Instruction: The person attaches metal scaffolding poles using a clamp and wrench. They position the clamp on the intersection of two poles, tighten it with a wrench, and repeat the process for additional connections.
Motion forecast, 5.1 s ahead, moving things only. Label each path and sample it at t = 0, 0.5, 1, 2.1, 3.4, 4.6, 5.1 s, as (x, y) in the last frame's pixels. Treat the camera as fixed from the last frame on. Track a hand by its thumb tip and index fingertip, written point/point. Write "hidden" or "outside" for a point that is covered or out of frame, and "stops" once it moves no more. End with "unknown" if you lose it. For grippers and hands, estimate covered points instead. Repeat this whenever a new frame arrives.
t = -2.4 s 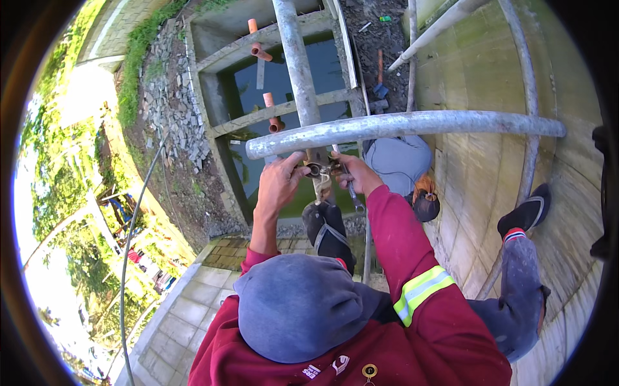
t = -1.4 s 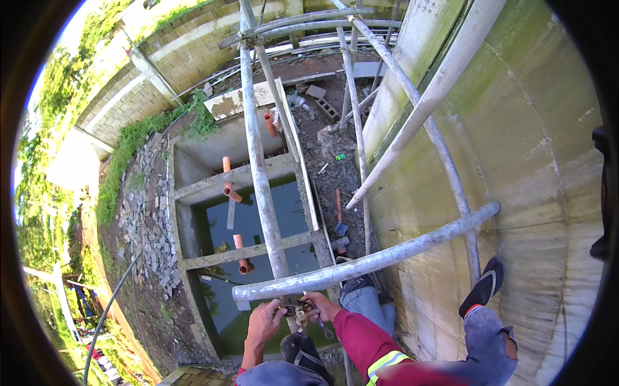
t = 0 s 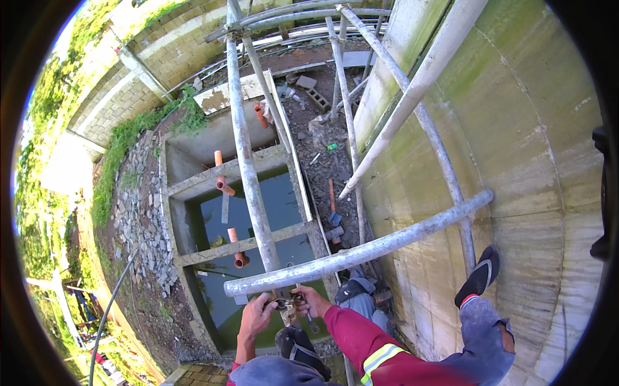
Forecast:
short galvanized scaffold pole: (363, 254) (363, 254) (363, 254) (363, 254) (363, 254) (349, 280) (354, 270)
metal scaffold clamp: (288, 306) (287, 306) (286, 303) (286, 299) (278, 297) (276, 293) (275, 285)
steel ring wrench: (308, 311) (302, 305) (301, 293) (302, 292) (317, 291) (377, 284) (370, 279)
left hand: (276, 305)/(271, 300) (275, 304)/(271, 301) (274, 303)/(269, 299) (271, 298)/(264, 301) (281, 305)/(268, 295) (278, 303)/(282, 294) (274, 299)/(287, 302)
right hand: (292, 287)/(303, 296) (291, 287)/(299, 298) (290, 284)/(290, 290) (292, 283)/(297, 291) (309, 281)/(304, 279) (374, 268)/(366, 264) (361, 265)/(356, 262)

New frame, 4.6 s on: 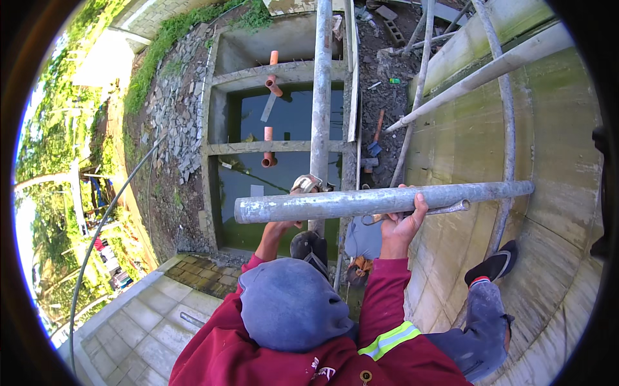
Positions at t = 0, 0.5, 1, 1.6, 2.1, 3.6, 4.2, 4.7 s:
short galvanized scaffold pole: (385, 201) (392, 193) (397, 184) (398, 183) (396, 182) (395, 185) stops
metal scaffold clamp: (309, 187) (311, 179) (307, 176) (307, 174) (307, 181) (307, 187) (309, 186) (312, 188)
steel ring wrench: (418, 212) (410, 207) (405, 197) (406, 196) (407, 196) (407, 200) (408, 199) (394, 184)
left hand: (308, 198)/(314, 190) (304, 193)/(317, 200) (317, 212)/(302, 201) (298, 201)/(308, 187) (299, 217)/(311, 210) (318, 213)/(307, 206) (310, 208)/(301, 207) (306, 209)/(313, 209)
right hand: (423, 194)/(414, 188) (408, 187)/(402, 183) (400, 177)/(397, 180) (400, 176)/(397, 179) (400, 176)/(397, 180) (404, 178)/(402, 180) (404, 178)/(402, 179) (369, 186)/(375, 185)

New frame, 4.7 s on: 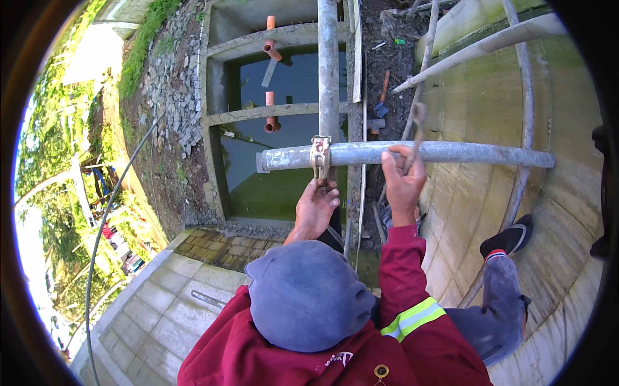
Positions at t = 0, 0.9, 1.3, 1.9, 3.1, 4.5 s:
short galvanized scaffold pole: (406, 152) (406, 152) (406, 152) (406, 152) (409, 149) (411, 168)
steel ring wrench: (412, 152) (335, 155) (356, 135) (434, 191) (433, 166) (425, 179)
left hand: (314, 180)/(322, 180) (322, 174)/(308, 171) (328, 178)/(319, 174) (319, 181)/(319, 169) (334, 166)/(329, 151) (335, 148)/(345, 148)
right hand: (384, 154)/(391, 153) (331, 164)/(328, 140) (349, 145)/(349, 135) (450, 185)/(435, 174) (452, 150)/(442, 148) (460, 159)/(447, 156)

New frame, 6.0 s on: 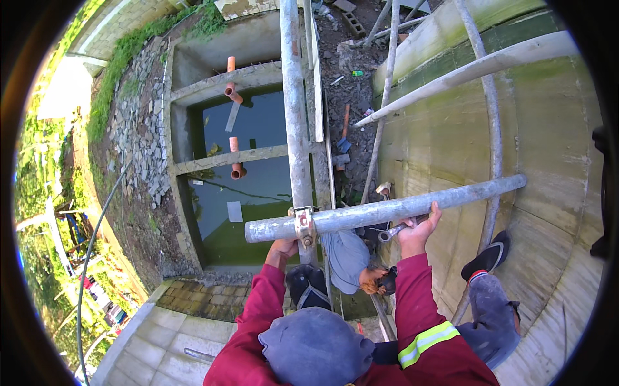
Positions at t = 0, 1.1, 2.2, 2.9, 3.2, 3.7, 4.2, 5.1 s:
short galvanized scaffold pole: (387, 210) (398, 178) (389, 179) (386, 192) (386, 197) stops
metal scaffold clamp: (304, 225) (278, 182) (298, 194) (298, 196) (299, 198) (289, 204) stops
steel ring wrench: (404, 227) (390, 202) (352, 220) (316, 191) (311, 196) (319, 195) (311, 191) (312, 194)
left hand: (299, 227)/(306, 213) (271, 173)/(287, 172) (287, 211)/(254, 183) (310, 223)/(298, 173) (312, 214)/(298, 174) (310, 217)/(296, 178) stops
right hand: (439, 202)/(424, 199) (423, 174)/(415, 175) (351, 201)/(347, 198) (312, 180)/(307, 183) (310, 181)/(301, 188) (314, 185)/(303, 187) (309, 179)/(300, 187) (302, 188)/(296, 195)

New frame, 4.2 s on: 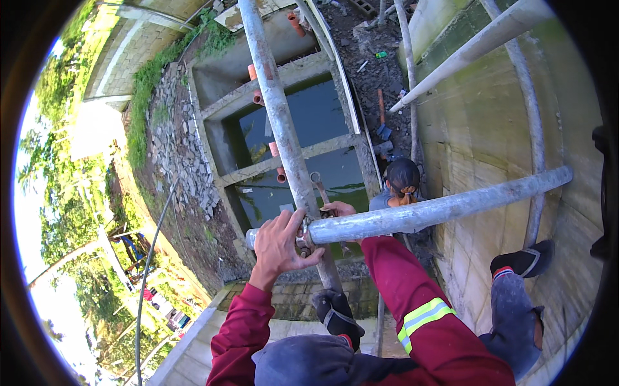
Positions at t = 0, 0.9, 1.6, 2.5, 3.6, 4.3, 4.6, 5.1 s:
left hand: (320, 251)/(301, 213) (320, 251)/(302, 213) (320, 249)/(301, 210) (320, 248)/(301, 211) (316, 250)/(298, 235) stops

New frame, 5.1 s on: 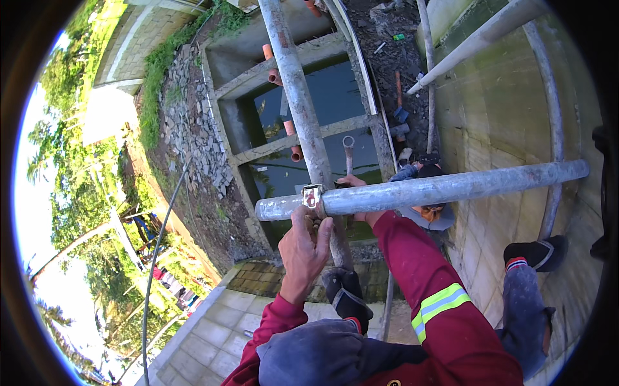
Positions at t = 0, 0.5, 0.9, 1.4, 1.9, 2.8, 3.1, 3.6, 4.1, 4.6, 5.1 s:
metal scaffold clamp: (312, 202) (309, 204) (311, 207) (311, 205) (312, 207) (314, 226) stops
steel ring wrench: (349, 180) (347, 180) (350, 181) (346, 181) (367, 177) (354, 257) (375, 194) (349, 230) (342, 218) (382, 185) (342, 217)
left hand: (322, 226)/(310, 213) (325, 224)/(314, 213) (322, 223)/(311, 210) (320, 226)/(313, 215) (316, 223)/(300, 206) (309, 98)/(281, 89) (309, 96)/(280, 86) (311, 94)/(282, 85) (309, 94)/(282, 85) (310, 93)/(283, 84) (311, 92)/(278, 87)
right hand: (343, 173)/(341, 187) (337, 178)/(337, 188) (340, 177)/(337, 187) (337, 177)/(336, 186) (356, 181)/(360, 186) (353, 245)/(347, 236) (377, 196)/(375, 196) (353, 246)/(351, 233) (335, 229)/(333, 222) (379, 189)/(382, 191) (346, 236)/(346, 222)

